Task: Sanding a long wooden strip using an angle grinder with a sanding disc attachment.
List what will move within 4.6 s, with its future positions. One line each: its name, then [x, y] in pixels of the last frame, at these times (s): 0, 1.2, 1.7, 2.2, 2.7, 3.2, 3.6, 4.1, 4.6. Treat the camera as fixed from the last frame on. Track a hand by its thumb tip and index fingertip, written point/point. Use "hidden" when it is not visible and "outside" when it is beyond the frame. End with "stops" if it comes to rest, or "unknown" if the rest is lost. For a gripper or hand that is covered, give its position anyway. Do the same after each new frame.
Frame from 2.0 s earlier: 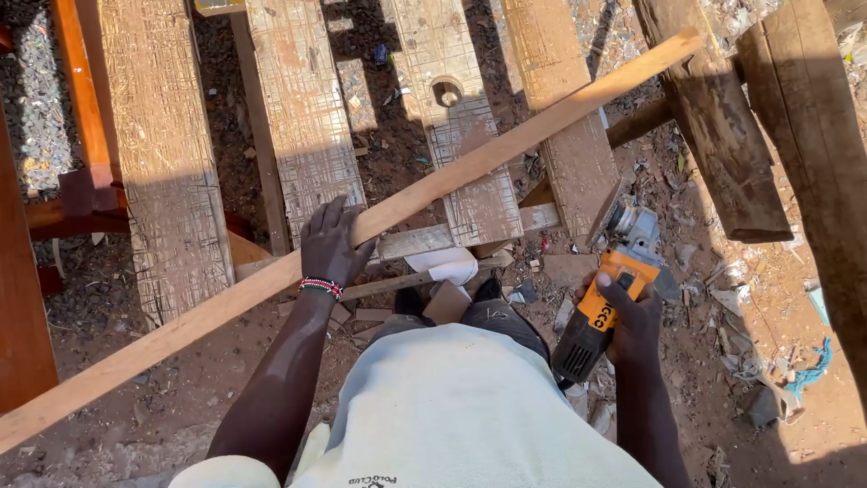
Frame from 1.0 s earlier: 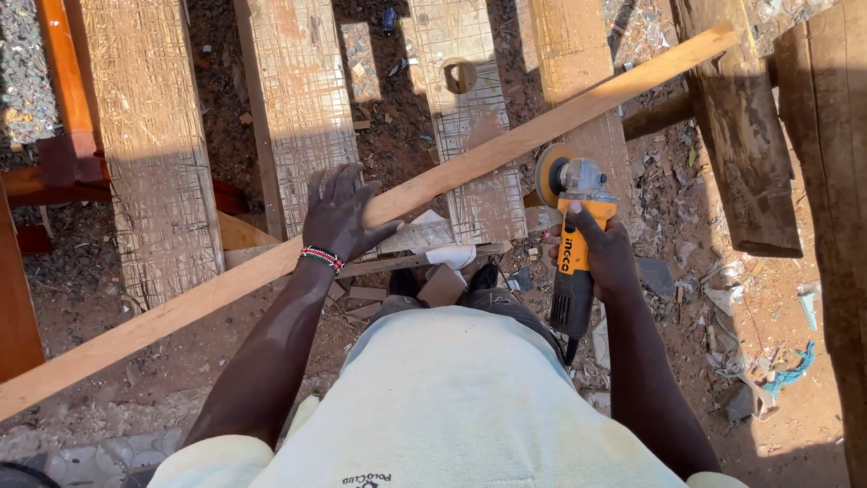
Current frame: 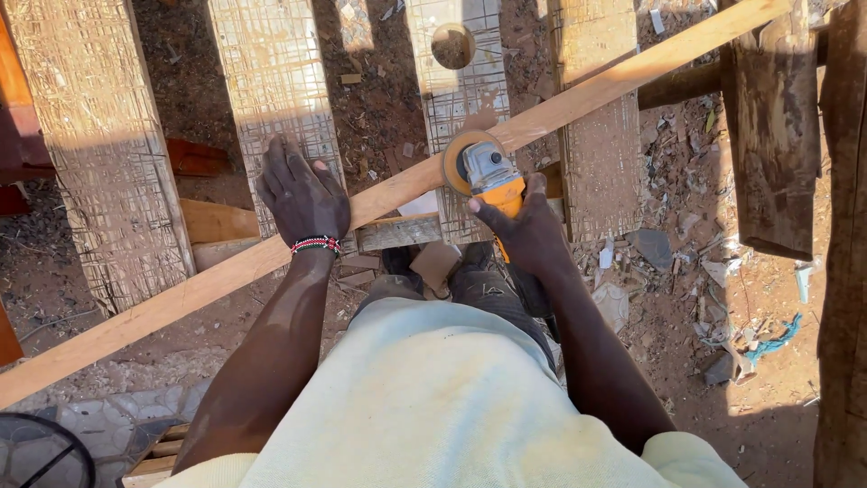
orange and black angle grinder: [505, 213] [483, 207] [535, 194] [487, 219] [479, 227] [521, 203] [472, 223] [462, 224] [503, 211]
right hand: [473, 198]/[515, 185] [451, 200]/[492, 179] [502, 172]/[544, 158] [448, 219]/[492, 188] [445, 226]/[481, 200] [490, 192]/[503, 192] [441, 230]/[468, 199] [429, 229]/[462, 209] [471, 207]/[498, 192]

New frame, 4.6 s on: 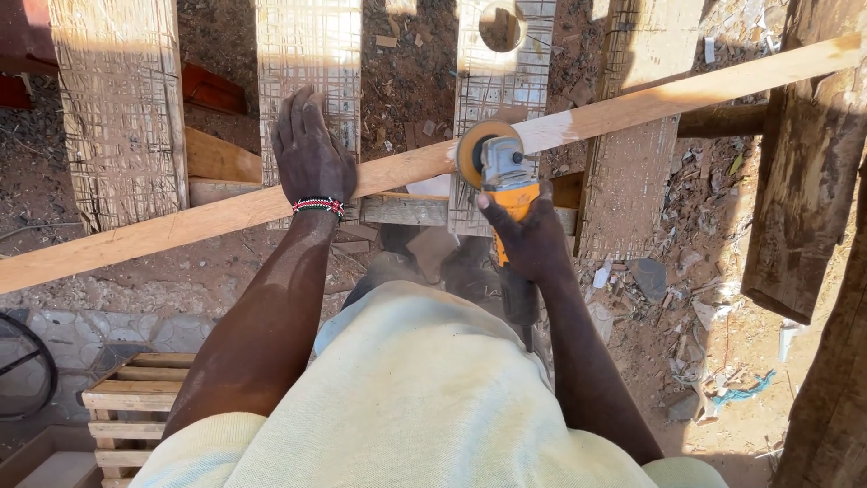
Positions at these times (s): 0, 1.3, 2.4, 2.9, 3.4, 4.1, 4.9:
orange and black angle grinder: [512, 211] [531, 200] [472, 219] [633, 183] [524, 204] [549, 197] [560, 204]
left hand: [324, 135]/[323, 95] [325, 140]/[322, 93] [302, 115]/[307, 93] [325, 117]/[316, 93] stops
right hand: [481, 200]/[512, 190] [504, 183]/[530, 172] [437, 218]/[481, 196] [626, 132]/[618, 170] [489, 195]/[522, 192] [520, 184]/[542, 192] [532, 192]/[555, 195]

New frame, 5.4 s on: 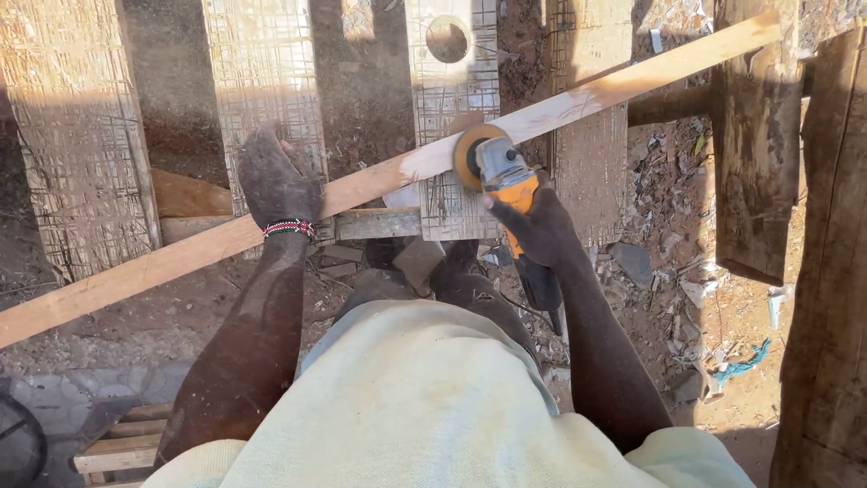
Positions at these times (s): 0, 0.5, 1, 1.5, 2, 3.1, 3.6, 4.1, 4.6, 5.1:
long wooden strip: [352, 190] [350, 190] [336, 196] [318, 205] [323, 203] [284, 180] [285, 210] [290, 214] [296, 207] [299, 212]
orange and black angle grinder: [516, 206] [539, 244] [532, 249] [514, 236] [542, 236] [673, 152] [695, 111] [696, 106] [702, 100] [729, 95]
left hand: [283, 146]/[276, 123] [287, 145]/[280, 122] [285, 142]/[282, 125] [282, 155]/[289, 148] [397, 198]/[391, 154] [354, 85]/[343, 124] [332, 131]/[330, 158] [332, 125]/[330, 159] [334, 119]/[333, 158] [335, 122]/[337, 159]
right hand: [482, 197]/[516, 186] [505, 252]/[535, 228] [499, 244]/[534, 230] [478, 227]/[517, 212] [518, 222]/[541, 212] [673, 127]/[671, 138] [681, 93]/[688, 96] [680, 90]/[681, 104] [688, 83]/[686, 88] [712, 70]/[722, 81]

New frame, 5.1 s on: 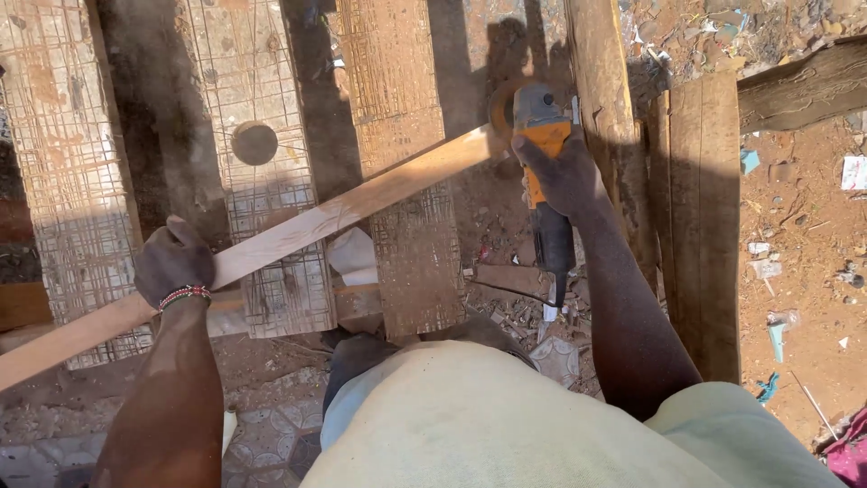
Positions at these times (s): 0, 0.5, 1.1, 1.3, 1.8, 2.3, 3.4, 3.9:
orange and black angle grinder: [546, 165] [518, 181] [485, 217] [517, 205] [417, 227] [486, 195] [410, 229] [307, 281]
left hand: [170, 220]/[189, 250] [168, 217]/[188, 251] [168, 216]/[187, 249] [168, 215]/[188, 247] [166, 217]/[184, 240] [167, 217]/[190, 241] [165, 216]/[186, 238] [144, 225]/[147, 218]
right hand: [516, 145]/[543, 150] [492, 168]/[502, 178] [454, 212]/[468, 204] [485, 199]/[511, 222] [391, 230]/[407, 239] [455, 183]/[475, 201] [366, 229]/[403, 229] [264, 285]/[312, 276]

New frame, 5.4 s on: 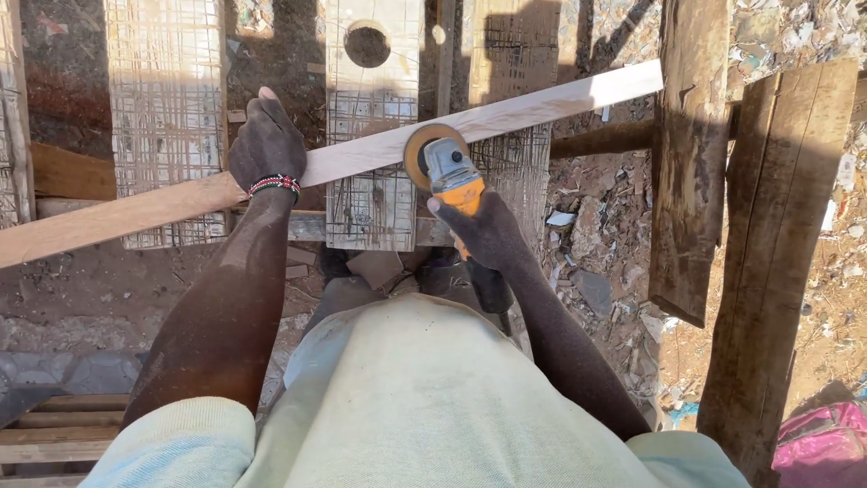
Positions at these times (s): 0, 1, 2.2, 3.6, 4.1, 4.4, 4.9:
orange and black angle grinder: [463, 206] [534, 179] [489, 185] [430, 193] [457, 183] [466, 184] [422, 193]
left hand: [268, 91]/[276, 123] [267, 92]/[275, 124] [265, 92]/[272, 122] [228, 101]/[256, 102] stops
right hand: [427, 206]/[450, 215] [500, 163]/[512, 185] [462, 178]/[478, 186] [404, 191]/[427, 205] [429, 179]/[435, 188] [435, 181]/[449, 202] [394, 187]/[421, 210]

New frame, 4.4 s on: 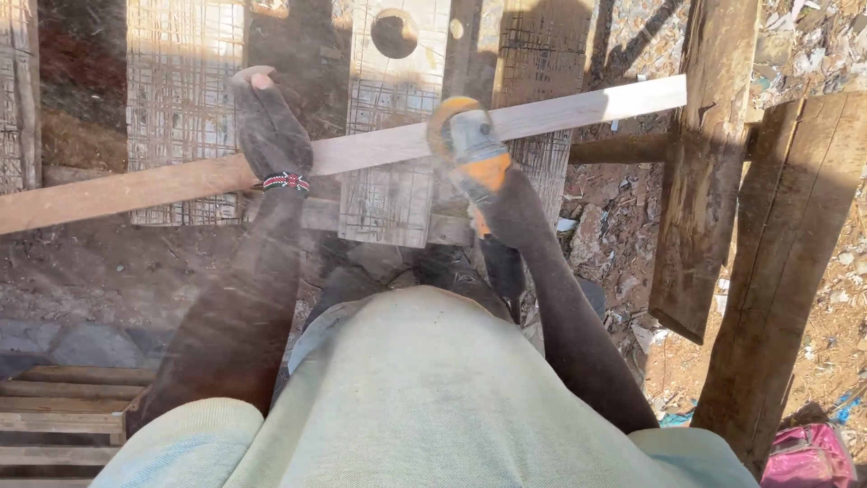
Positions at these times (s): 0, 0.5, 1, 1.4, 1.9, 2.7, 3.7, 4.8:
long wooden strip: [226, 174] [229, 173] [232, 174] [231, 172] [229, 173] [230, 174] [221, 174] [167, 188]
orange and black angle grinder: [488, 183] [443, 189] [610, 165] [548, 183] [651, 162] [680, 146] [686, 142] [402, 204]
left hand: [254, 78]/[272, 74] [256, 78]/[274, 78] [264, 75]/[275, 82] [266, 71]/[281, 84] [270, 72]/[270, 85] [267, 73]/[270, 91] [268, 70]/[269, 89] [178, 160]/[167, 126]
right hand: [457, 178]/[469, 200] [415, 181]/[439, 206] [589, 142]/[587, 161] [526, 165]/[535, 182] [634, 139]/[631, 152] [668, 128]/[674, 146] [666, 108]/[657, 121] [379, 179]/[388, 204]

